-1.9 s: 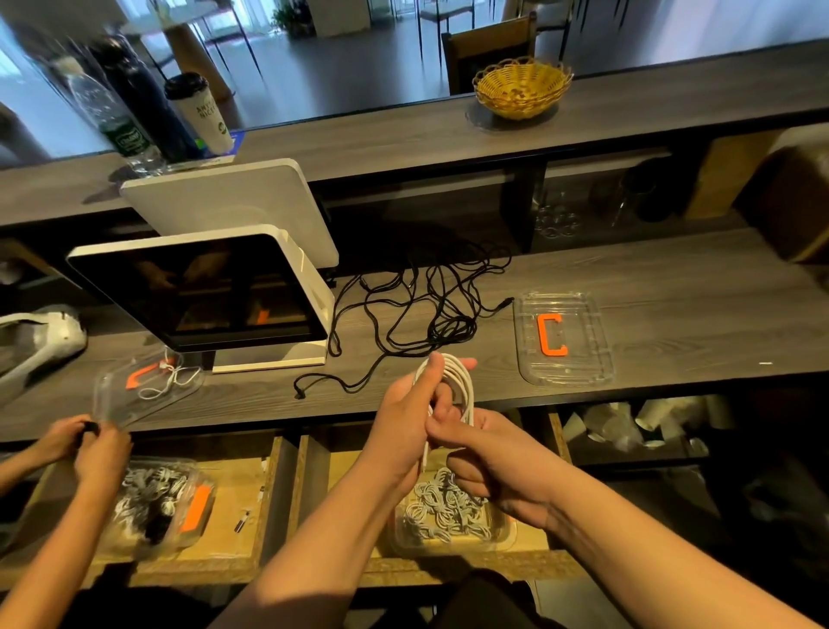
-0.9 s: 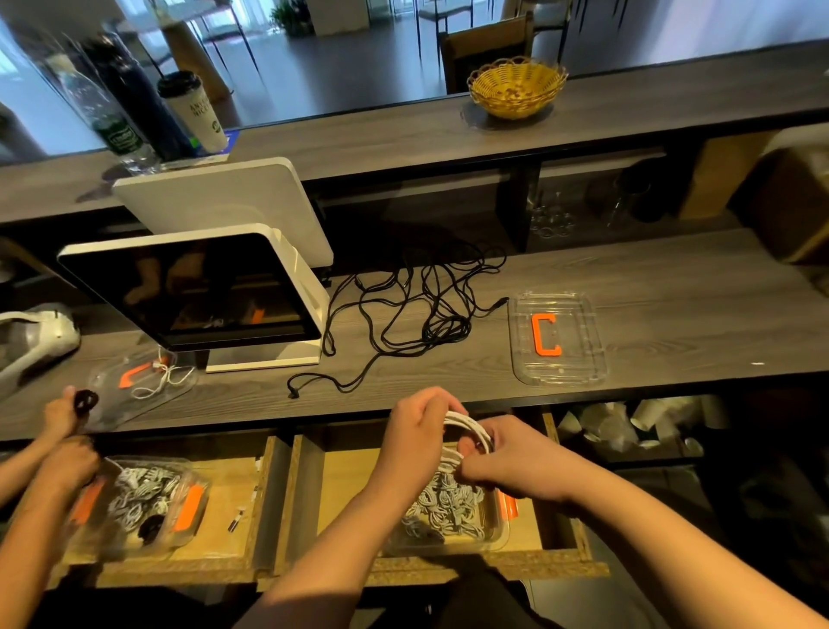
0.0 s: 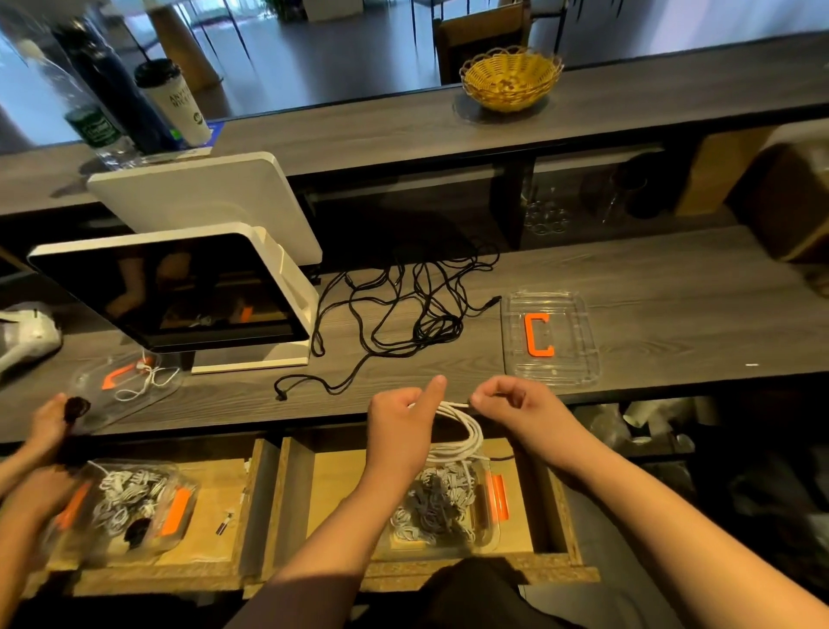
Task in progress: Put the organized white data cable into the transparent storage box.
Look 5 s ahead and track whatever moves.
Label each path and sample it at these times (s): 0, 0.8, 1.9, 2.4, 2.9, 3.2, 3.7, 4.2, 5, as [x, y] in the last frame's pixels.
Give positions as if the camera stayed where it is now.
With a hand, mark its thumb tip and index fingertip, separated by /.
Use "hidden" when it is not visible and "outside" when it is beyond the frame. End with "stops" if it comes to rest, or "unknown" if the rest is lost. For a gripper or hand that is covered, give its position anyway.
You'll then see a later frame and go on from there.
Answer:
white data cable: [453, 432] [448, 399] [454, 379] [440, 376] [453, 407] [475, 417] [447, 381] [456, 402] [476, 403]
left hand: [442, 378]/[420, 423] [445, 366]/[430, 404] [446, 370]/[457, 387] [433, 372]/[435, 374] [458, 406]/[456, 408] [467, 416]/[470, 415] [435, 384]/[441, 381] [447, 401]/[451, 405] [466, 412]/[477, 401]
right hand: [468, 398]/[467, 408] [450, 400]/[459, 427] [472, 383]/[471, 408] [446, 417]/[449, 440] [464, 390]/[481, 392] [478, 386]/[496, 393] [467, 407]/[476, 438] [453, 429]/[472, 455] [487, 409]/[483, 422]

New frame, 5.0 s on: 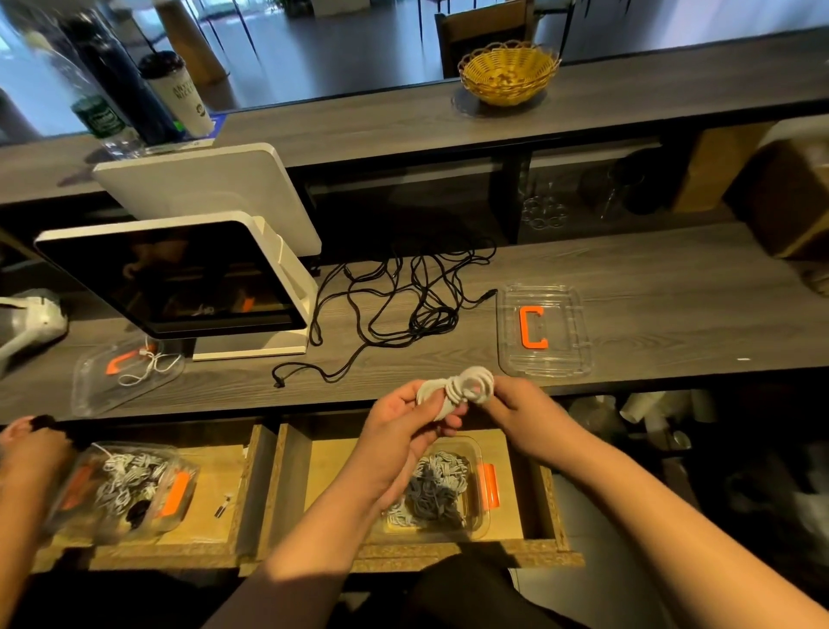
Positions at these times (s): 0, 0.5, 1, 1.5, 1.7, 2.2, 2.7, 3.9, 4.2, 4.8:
white data cable: [456, 390] [441, 395] [446, 412] [476, 411] [480, 410] [457, 412] [451, 392] [477, 376] [485, 373] [478, 386]
left hand: [445, 398]/[457, 388] [430, 398]/[436, 396] [454, 425]/[469, 412] [487, 412]/[491, 405] [491, 414]/[498, 402] [465, 414]/[467, 406] [448, 394]/[441, 384] [453, 382]/[460, 407] [442, 381]/[437, 398] [454, 385]/[451, 422]
right hand: [468, 397]/[463, 408] [446, 434]/[439, 438] [456, 417]/[442, 419] [482, 375]/[475, 372] [485, 371]/[468, 355] [468, 388]/[446, 386] [440, 410]/[440, 374] [464, 392]/[470, 349] [481, 388]/[475, 367] [471, 402]/[475, 378]

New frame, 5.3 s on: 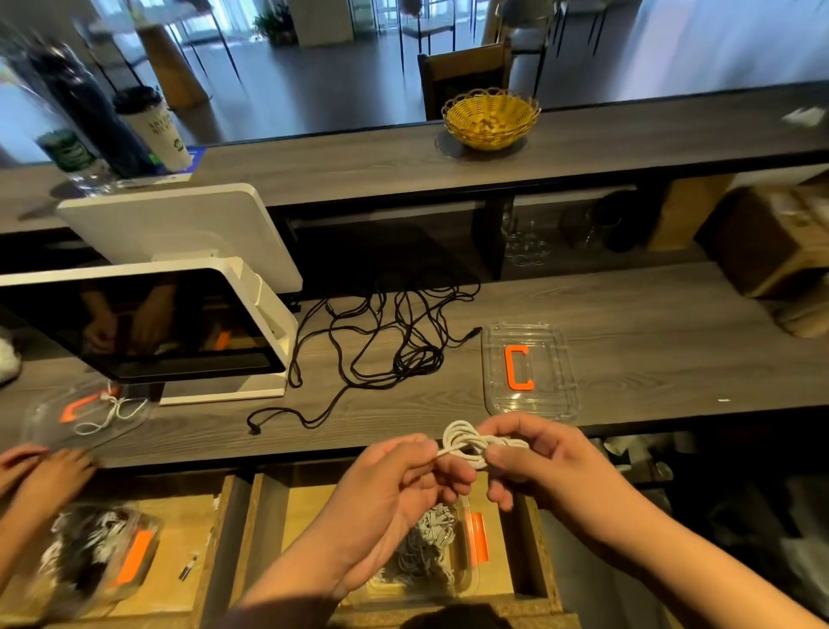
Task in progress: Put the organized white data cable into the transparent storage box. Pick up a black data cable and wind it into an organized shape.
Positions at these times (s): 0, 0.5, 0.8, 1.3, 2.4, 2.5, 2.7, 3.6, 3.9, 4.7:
white data cable: [479, 445] [477, 451] [448, 470] [428, 521] [408, 543] stops
black data cable: [383, 345] [383, 345] [383, 345] [383, 345] [337, 332] [336, 335] [325, 333] [381, 402] [400, 394] [458, 404]
left hand: [438, 445]/[453, 460] [459, 448]/[450, 444] [430, 479]/[431, 476] [401, 526]/[385, 519] [264, 398]/[272, 405] [265, 399]/[270, 407] [264, 402]/[264, 407] [359, 366]/[397, 356] [367, 359]/[390, 349] [483, 390]/[483, 437]
right hand: [481, 455]/[469, 444] [476, 465]/[469, 448] [445, 489]/[438, 470] [437, 537]/[429, 500] [294, 406]/[291, 386] [291, 406]/[284, 405] [283, 406]/[286, 417] [403, 444]/[399, 466] [416, 460]/[407, 475] [454, 395]/[467, 398]

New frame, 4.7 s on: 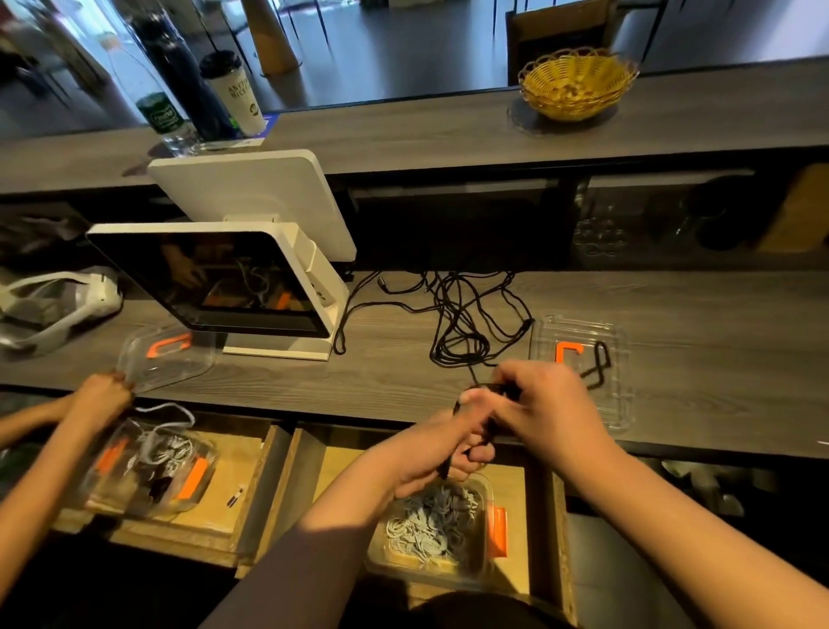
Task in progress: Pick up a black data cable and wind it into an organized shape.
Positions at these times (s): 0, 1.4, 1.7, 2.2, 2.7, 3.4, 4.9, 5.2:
black data cable: [473, 402] [405, 386] [407, 374] [442, 433] [451, 433] [414, 400] [409, 422] [395, 395]
left hand: [502, 391]/[498, 440] [368, 333]/[398, 318] [414, 347]/[423, 349] [444, 371]/[462, 442] [464, 409]/[494, 426] [380, 357]/[420, 344] [442, 417]/[440, 455] [408, 371]/[433, 370]
right hand: [470, 391]/[488, 396] [454, 446]/[441, 463] [426, 479]/[438, 492] [450, 423]/[449, 449] [502, 346]/[488, 394] [451, 409]/[456, 450] [417, 400]/[455, 395] [436, 381]/[448, 395]

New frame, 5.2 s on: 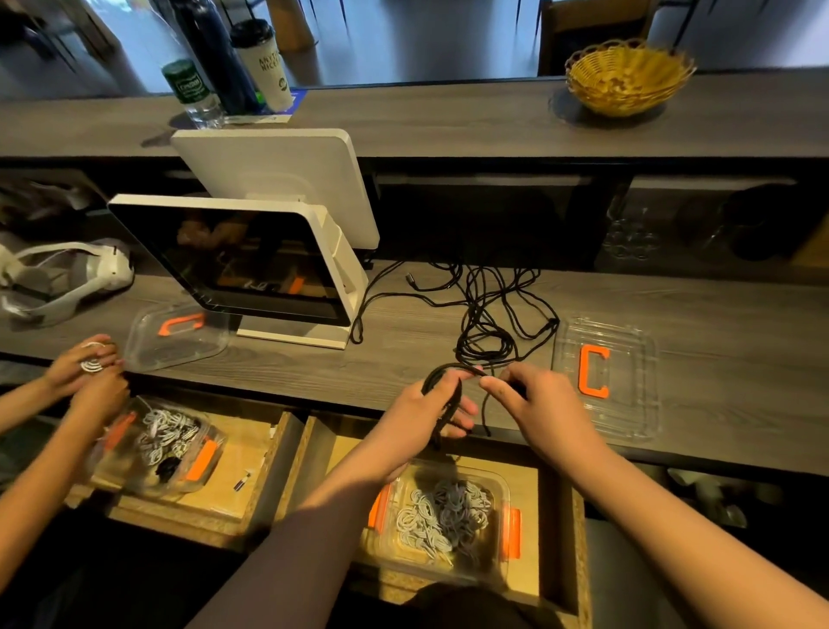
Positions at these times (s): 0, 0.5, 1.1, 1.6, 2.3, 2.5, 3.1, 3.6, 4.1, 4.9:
black data cable: [443, 393] [423, 369] [391, 353] [426, 412] [384, 374] [378, 364] [354, 316] [392, 346] [374, 329] [350, 274]
left hand: [455, 369]/[479, 369] [400, 330]/[431, 314] [401, 329]/[425, 322] [438, 355]/[464, 403] [372, 340]/[406, 334] [350, 329]/[381, 315] [359, 291]/[375, 283] [410, 312]/[419, 355] [364, 292]/[394, 301] [336, 238]/[367, 260]
right hand: [482, 380]/[493, 396] [461, 401]/[451, 410] [413, 443]/[423, 453] [423, 386]/[440, 378] [434, 358]/[429, 372] [430, 373]/[428, 387] [382, 382]/[377, 385] [391, 314]/[398, 307] [435, 315]/[430, 309] [440, 208]/[438, 221]

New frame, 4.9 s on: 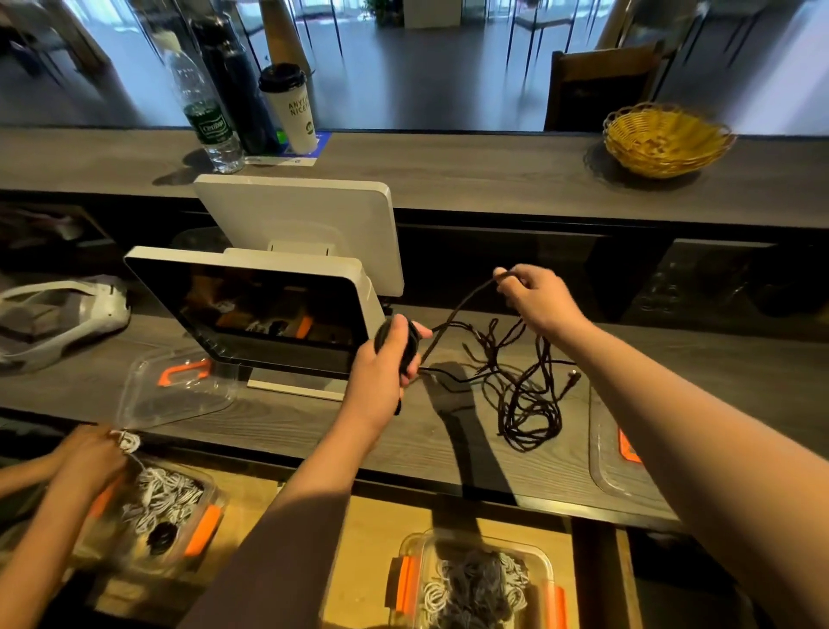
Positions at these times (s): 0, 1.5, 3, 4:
black data cable: [404, 345] [413, 381] [470, 363] [470, 384]
left hand: [402, 314]/[431, 335] [420, 377]/[396, 357] [496, 351]/[491, 373] [437, 328]/[487, 321]
right hand: [498, 272]/[494, 285] [532, 289]/[510, 278] [526, 333]/[515, 318] [518, 388]/[504, 411]

